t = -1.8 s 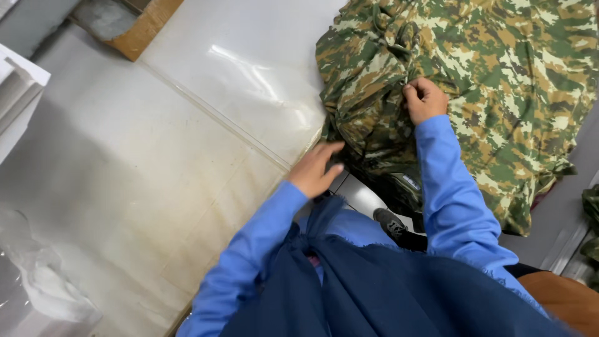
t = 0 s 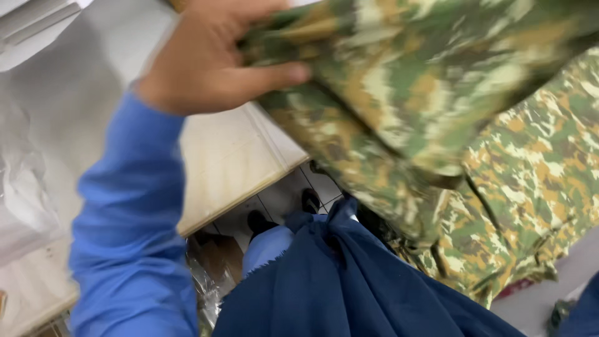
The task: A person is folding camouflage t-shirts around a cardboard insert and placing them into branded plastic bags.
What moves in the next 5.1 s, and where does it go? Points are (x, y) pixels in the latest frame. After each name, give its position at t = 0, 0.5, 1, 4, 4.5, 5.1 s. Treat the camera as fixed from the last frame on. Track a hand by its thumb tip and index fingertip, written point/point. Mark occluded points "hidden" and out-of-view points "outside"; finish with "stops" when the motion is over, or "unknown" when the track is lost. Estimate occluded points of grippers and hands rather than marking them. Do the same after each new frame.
camouflage t-shirt: (412, 103) (250, 124) (177, 133) (230, 94) stops
white cardboard insert: hidden hidden hidden (141, 93) (142, 173) (128, 181)

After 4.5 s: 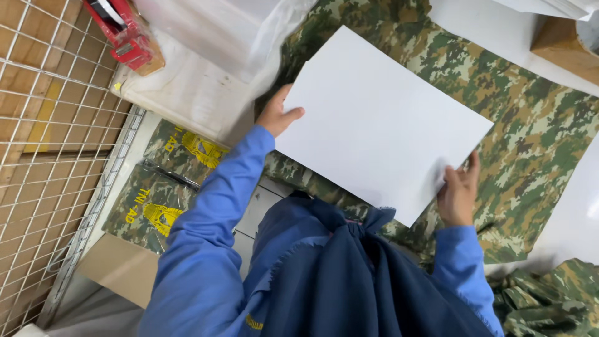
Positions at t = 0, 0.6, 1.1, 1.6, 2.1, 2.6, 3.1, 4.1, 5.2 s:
camouflage t-shirt: (487, 140) (487, 140) (487, 140) (460, 137) (442, 157) (428, 166) (426, 165) (424, 140) (419, 154)
white cardboard insert: (379, 124) (358, 110) (348, 121) (349, 142) (341, 143) (325, 149) (325, 148) (321, 104) (321, 104)
left hand: (311, 113)/(308, 87) (280, 99)/(266, 85) (329, 89)/(325, 57) (332, 92)/(322, 60) (325, 84)/(328, 93) (301, 97)/(316, 96) (319, 81)/(325, 89) (291, 207)/(283, 203) (372, 183)/(383, 159)
right hand: (450, 172)/(470, 150) (417, 140)/(435, 127) (418, 75)/(455, 49) (372, 110)/(368, 88) (458, 129)/(458, 126) (577, 221)/(581, 198) (508, 139)/(539, 128) (357, 152)/(341, 148) (489, 234)/(493, 221)

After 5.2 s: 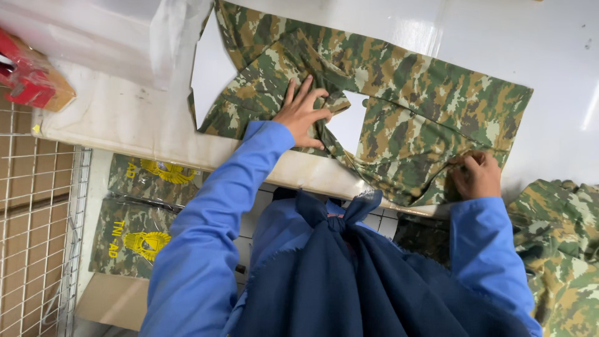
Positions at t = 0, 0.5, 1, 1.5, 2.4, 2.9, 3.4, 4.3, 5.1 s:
camouflage t-shirt: (374, 112) (368, 102) (372, 94) (378, 89) (405, 103) (408, 102) (395, 95) (401, 83) (372, 93)
left hand: (322, 154)/(326, 127) (332, 119)/(323, 113) (320, 108)/(326, 102) (329, 106)/(334, 95) (270, 77)/(262, 74) (276, 85)/(262, 69) (272, 88)/(264, 86) (271, 84)/(263, 76) (267, 85)/(259, 75)
right hand: (454, 174)/(455, 160) (546, 161)/(546, 162) (482, 145)/(493, 125) (530, 140)/(538, 149) (283, 86)/(279, 74) (274, 67)/(281, 56) outside (277, 69)/(272, 64) (268, 70)/(262, 75)

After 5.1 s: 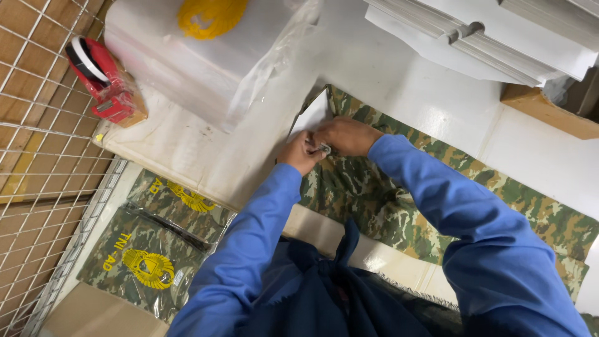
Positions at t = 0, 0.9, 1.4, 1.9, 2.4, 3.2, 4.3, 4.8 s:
camouflage t-shirt: (421, 192) (418, 186) (371, 176) (372, 183) (368, 178) (377, 162) (410, 188) (440, 203)
white cardboard insert: (314, 114) (314, 114) (364, 110) (369, 102) (369, 101) (397, 98) hidden hidden
small clear clip: (323, 149) (317, 135) hidden hidden hidden hidden hidden hidden
left hand: (323, 157)/(317, 145) (408, 222)/(423, 193) (360, 224)/(373, 217) (363, 159)/(367, 118) (341, 109)/(331, 105) (345, 146)/(324, 137) (260, 113)/(262, 88) (225, 50)/(223, 54)
right hand: (329, 145)/(323, 149) (583, 253)/(577, 258) (391, 136)/(409, 123) (425, 125)/(430, 119) (420, 112)/(425, 116) (510, 134)/(533, 113) (388, 192)/(392, 167) (401, 197)/(407, 170)

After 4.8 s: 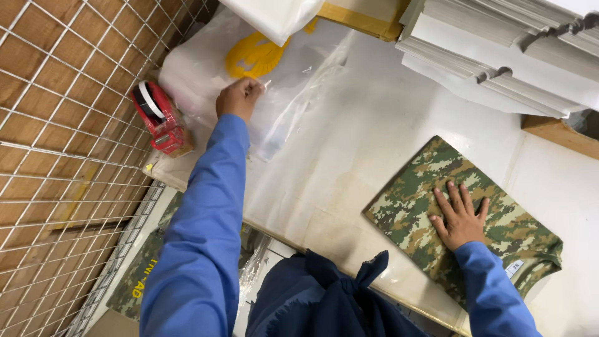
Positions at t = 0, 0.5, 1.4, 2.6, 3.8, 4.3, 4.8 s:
camouflage t-shirt: (459, 220) (459, 220) (459, 220) (459, 220) (462, 244) (426, 228) (448, 226)
clear plastic bag with yellow logo: (262, 80) (322, 127) (342, 137) (346, 147) (374, 116) (394, 118) (397, 120)
left hand: (267, 89)/(265, 92) (389, 140)/(380, 135) (359, 193)/(357, 199) (360, 190)/(362, 192) (378, 170)/(384, 163) (351, 188)/(360, 170) (351, 182)/(342, 178)
right hand: (432, 220)/(436, 194) (372, 179)/(366, 176) (390, 188)/(386, 191) (368, 193)/(370, 194) (489, 205)/(491, 206) (461, 186)/(463, 188) (379, 221)/(377, 200)

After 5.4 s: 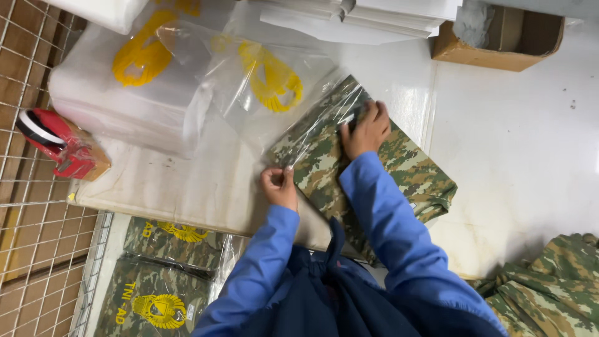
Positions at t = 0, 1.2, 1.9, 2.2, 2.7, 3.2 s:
camouflage t-shirt: (365, 168) (323, 174) (325, 147) (241, 252) (159, 304) (156, 297)
clear plastic bag with yellow logo: (273, 84) (323, 179) (332, 159) (247, 261) (161, 310) (160, 305)
left hand: (288, 171)/(279, 174) (272, 274)/(270, 278) (308, 225)/(286, 209) outside/(233, 335) outside (221, 305)/(209, 289)
right hand: (341, 131)/(358, 107) (383, 275)/(389, 278) (393, 192)/(395, 181) (320, 280)/(314, 255) (195, 310)/(189, 291) (338, 288)/(332, 276)

